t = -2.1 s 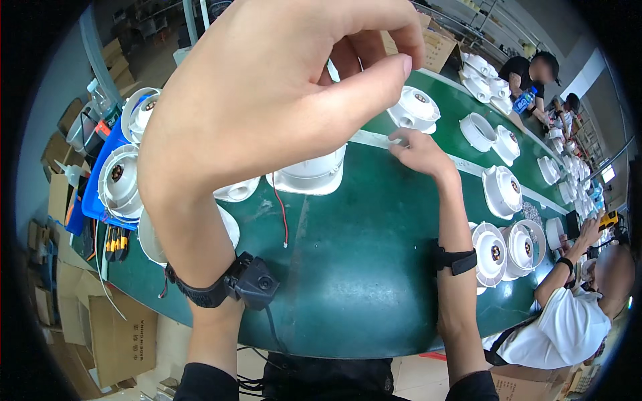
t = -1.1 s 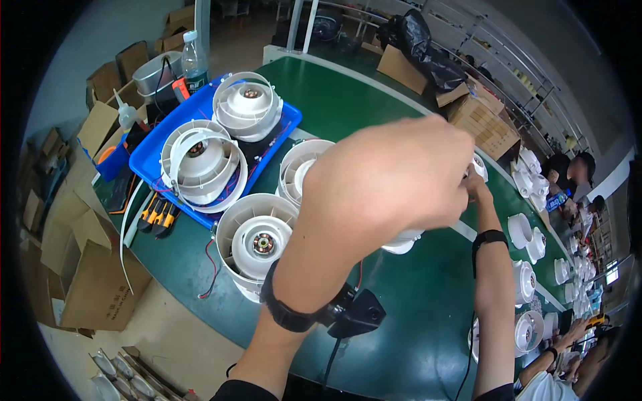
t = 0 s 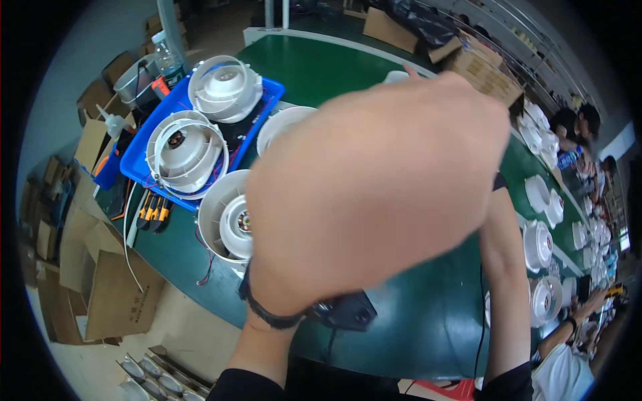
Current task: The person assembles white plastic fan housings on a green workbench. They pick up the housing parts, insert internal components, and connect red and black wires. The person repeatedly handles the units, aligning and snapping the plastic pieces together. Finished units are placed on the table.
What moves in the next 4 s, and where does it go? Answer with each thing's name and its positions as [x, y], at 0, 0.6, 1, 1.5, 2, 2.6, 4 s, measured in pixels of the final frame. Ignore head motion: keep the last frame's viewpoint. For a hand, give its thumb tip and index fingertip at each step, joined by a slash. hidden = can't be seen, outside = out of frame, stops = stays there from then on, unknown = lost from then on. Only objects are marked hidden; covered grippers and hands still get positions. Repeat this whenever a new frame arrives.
white plastic ring with wire: hidden hidden [539, 202] [555, 222] [609, 187] [590, 274] [572, 296]
left hand: [471, 159]/[481, 131] [482, 191]/[474, 160] [523, 179]/[540, 144] [513, 256]/[571, 158] unknown
right hand: [416, 125]/[411, 100] [419, 164]/[413, 149] [528, 176]/[522, 136] [547, 227]/[575, 178] [575, 185]/[610, 147] [592, 232]/[592, 196] [587, 267]/[562, 241]

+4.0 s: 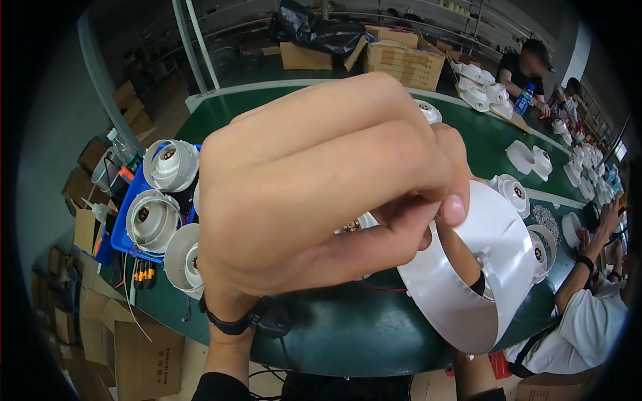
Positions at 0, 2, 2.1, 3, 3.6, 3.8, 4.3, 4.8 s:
white plastic ring with wire: [469, 266] [448, 250] [448, 250] [438, 251] [449, 244] [452, 243] [450, 243] [438, 247]
left hand: [397, 200]/[434, 182] [360, 150]/[372, 132] [358, 149]/[370, 131] [342, 170]/[347, 148] [364, 147]/[374, 136] [360, 145]/[372, 135] [361, 152]/[373, 144] [354, 162]/[370, 152]
right hand: [489, 216]/[433, 197] [440, 203]/[399, 155] [439, 203]/[397, 153] [405, 202]/[366, 173] [443, 199]/[400, 159] [444, 198]/[399, 161] [442, 196]/[396, 166] [451, 197]/[385, 171]

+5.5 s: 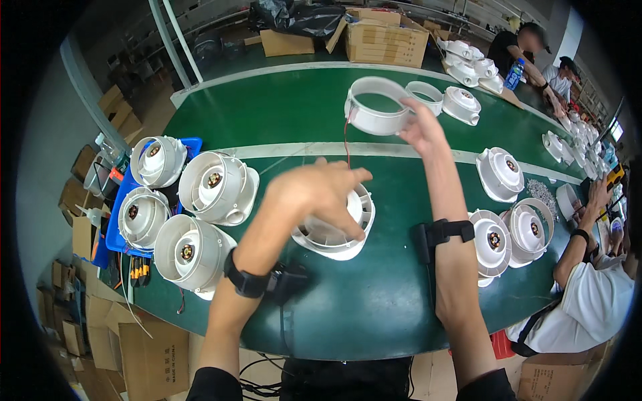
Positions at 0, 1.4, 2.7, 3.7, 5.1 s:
white fan base with motor: [336, 223] [264, 119] stops
white plastic ring with wire: [379, 105] [289, 108] [320, 119] stops
assembled white fan housing: [194, 256] [194, 256] [191, 257] [381, 222] [404, 226]
assembled white fan housing: [218, 187] [218, 187] [216, 189] [419, 163] [453, 168]
white plastic ring with wire: [141, 216] [141, 216] [141, 216] [141, 216] [144, 199]
left hand: [353, 237]/[363, 178] [289, 114]/[281, 94] [171, 230]/[189, 200] [383, 180]/[390, 171] [139, 186]/[148, 171]
right hand: [402, 98]/[399, 100] [351, 121]/[345, 123] [386, 304]/[378, 300] [374, 329]/[374, 323] [371, 300]/[369, 304]

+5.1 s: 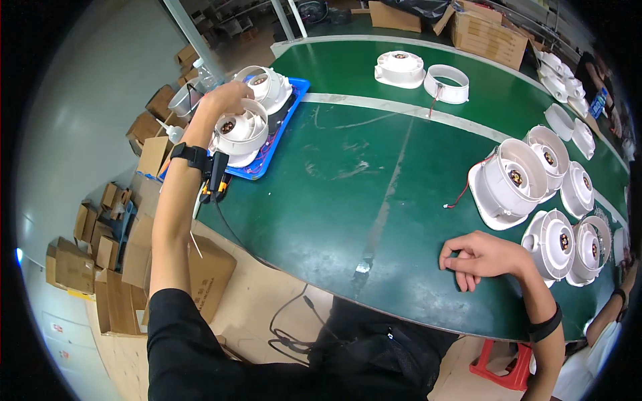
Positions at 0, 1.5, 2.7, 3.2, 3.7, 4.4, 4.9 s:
white fan base with motor: [239, 135] [384, 180] [410, 178] stops
white plastic ring with wire: [240, 125] [391, 166] [494, 100] [492, 33] [505, 40] [520, 72] [510, 82]
white fan base with motor: [267, 89] [443, 136] [480, 112] stops
white plastic ring with wire: [258, 82] [437, 118] hidden [444, 106] stops
left hand: [238, 111]/[251, 100] [405, 149]/[420, 136] [405, 88]/[429, 32] [436, 27]/outside [486, 71]/outside [494, 55]/[482, 30] [501, 66]/[487, 65]
right hand: [451, 264]/[446, 270] [447, 265]/[444, 270] [555, 82]/[490, 76] [490, 88]/[491, 85] [506, 101]/[506, 92] [534, 99]/[533, 127] [527, 102]/[540, 145]

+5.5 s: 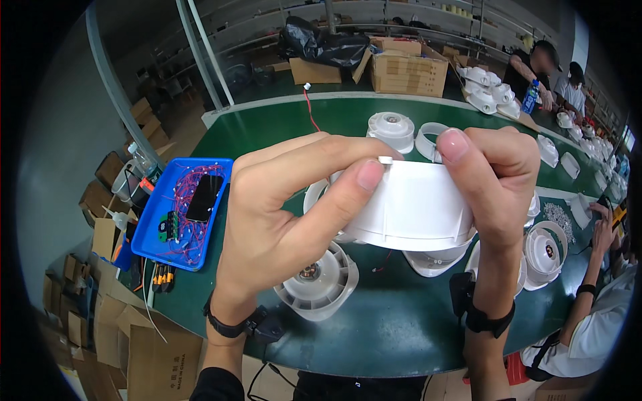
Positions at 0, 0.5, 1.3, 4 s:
white plastic ring with wire: [406, 204] [389, 207] [404, 156] [405, 159]
left hand: [371, 168]/[380, 156] [373, 180]/[382, 158] [331, 134]/[337, 99] unknown
right hand: [443, 135]/[463, 192] [412, 180]/[431, 206] [488, 85]/[447, 151] [485, 87]/[440, 153]

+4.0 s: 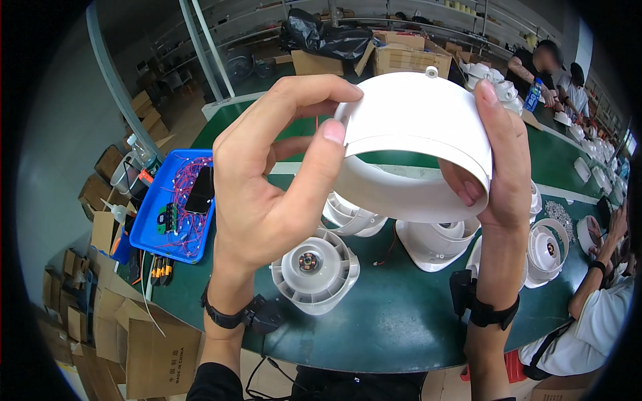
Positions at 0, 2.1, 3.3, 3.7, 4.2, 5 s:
white fan base with motor: [315, 271] [315, 271] [315, 271] [315, 268] [260, 205] [308, 140]
white plastic ring with wire: [413, 147] [389, 173] [314, 136] stops
white plastic ring with wire: [346, 211] [346, 211] [346, 211] [346, 211] [346, 211] [348, 193]
right hand: [493, 78]/[448, 143] [412, 129]/[408, 163] [383, 142]/[372, 124] [385, 150]/[372, 141] [386, 199]/[372, 192] [423, 175]/[410, 172]

